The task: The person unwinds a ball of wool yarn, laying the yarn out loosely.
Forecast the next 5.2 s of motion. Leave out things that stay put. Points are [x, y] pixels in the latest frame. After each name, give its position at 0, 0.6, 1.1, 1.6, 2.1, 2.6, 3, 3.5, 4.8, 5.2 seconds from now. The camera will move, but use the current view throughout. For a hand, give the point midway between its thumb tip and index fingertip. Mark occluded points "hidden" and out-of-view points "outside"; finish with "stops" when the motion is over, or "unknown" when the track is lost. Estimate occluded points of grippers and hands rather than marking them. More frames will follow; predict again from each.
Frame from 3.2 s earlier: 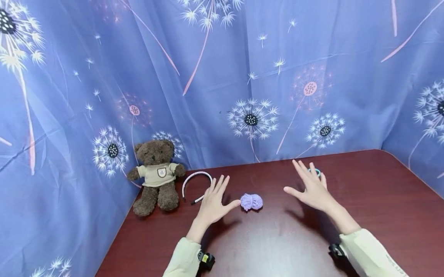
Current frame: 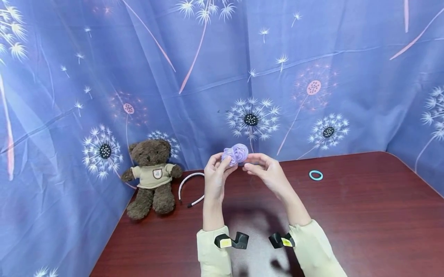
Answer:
purple ball of yarn: [236, 155] [241, 158] [240, 163] [244, 162] [243, 164] [244, 164] [243, 165] [236, 155] [234, 154] [238, 165]
left hand: [231, 156] [236, 158] [236, 166] [240, 167] [240, 167] [241, 167] [242, 166] [232, 159] [229, 157] [234, 166]
right hand: [249, 161] [249, 161] [247, 158] [251, 158] [250, 160] [249, 161] [250, 160] [254, 158] [272, 150] [283, 146]

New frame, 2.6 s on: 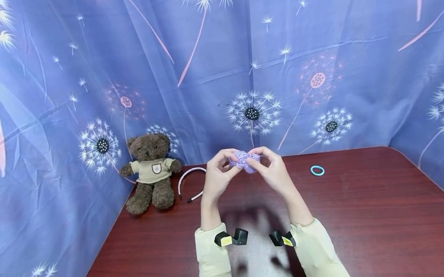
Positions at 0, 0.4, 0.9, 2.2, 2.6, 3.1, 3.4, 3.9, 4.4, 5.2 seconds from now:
purple ball of yarn: [245, 161] [244, 161] [237, 151] [234, 150] [239, 161] [230, 156] [223, 150] [224, 155] [228, 155] [236, 153]
left hand: [242, 164] [243, 162] [232, 155] [229, 153] [234, 162] [227, 159] [218, 155] [217, 157] [222, 157] [233, 155]
right hand: [250, 157] [252, 156] [256, 154] [274, 146] [285, 142] [294, 140] [296, 140] [305, 139] [298, 140] [252, 157]

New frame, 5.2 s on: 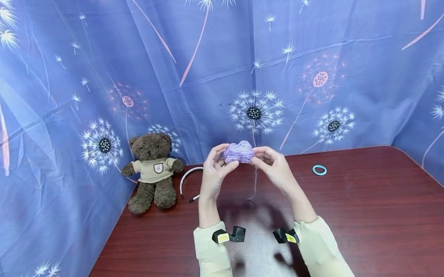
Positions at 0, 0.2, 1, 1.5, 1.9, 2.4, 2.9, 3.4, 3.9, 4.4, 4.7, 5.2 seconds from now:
purple ball of yarn: [239, 152] [238, 152] [230, 156] [228, 158] [223, 155] [218, 157] [222, 158] [233, 158] stops
left hand: [235, 154] [234, 153] [236, 155] [233, 155] [228, 153] [223, 154] [227, 154] [239, 155] [243, 155] [244, 158] [244, 158] [240, 156]
right hand: [254, 156] [254, 156] [259, 153] [280, 143] [295, 140] [307, 138] [306, 139] [268, 150] [249, 157] [254, 155] [263, 150] [279, 144]

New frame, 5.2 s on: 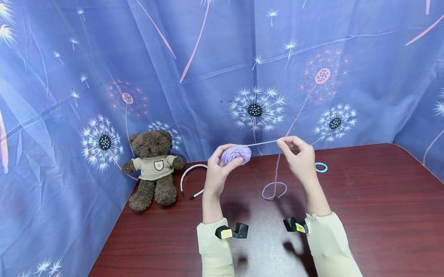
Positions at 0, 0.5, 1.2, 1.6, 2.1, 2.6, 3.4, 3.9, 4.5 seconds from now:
purple ball of yarn: [236, 155] [230, 157] [227, 157] [226, 155] [221, 152] [217, 152] [228, 153] [238, 154] [235, 156]
left hand: [241, 153] [233, 152] [234, 152] [234, 153] [225, 148] [218, 148] [231, 148] [241, 150] [238, 151]
right hand: [281, 141] [293, 138] [310, 136] [318, 136] [322, 135] [329, 136] [268, 146] [247, 164] [272, 147]

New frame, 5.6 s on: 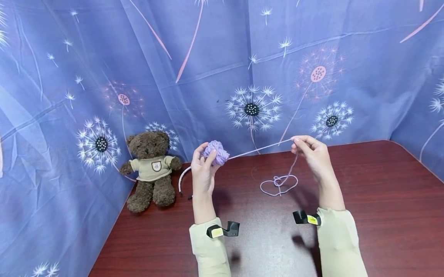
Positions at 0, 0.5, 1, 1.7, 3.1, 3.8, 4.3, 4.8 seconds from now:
purple ball of yarn: [216, 153] [218, 157] [223, 156] [237, 156] [229, 157] [219, 158] [216, 157] [223, 157]
left hand: [214, 147] [219, 150] [223, 149] [239, 151] [231, 154] [220, 153] [217, 153] [224, 152]
right hand: [295, 139] [326, 134] [306, 137] [248, 153] [299, 137] [315, 136] [325, 137] [316, 137]

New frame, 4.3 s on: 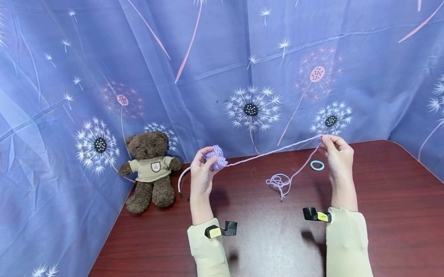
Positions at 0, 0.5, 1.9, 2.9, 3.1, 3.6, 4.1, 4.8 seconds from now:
purple ball of yarn: [216, 158] [222, 158] [227, 155] [227, 157] [225, 157] [213, 156] [218, 158] [210, 161]
left hand: [217, 153] [223, 153] [227, 150] [227, 151] [226, 151] [214, 151] [218, 153] [210, 154]
right hand: [325, 137] [315, 137] [241, 167] [280, 144] [286, 143] [290, 144] [314, 138] [340, 138]

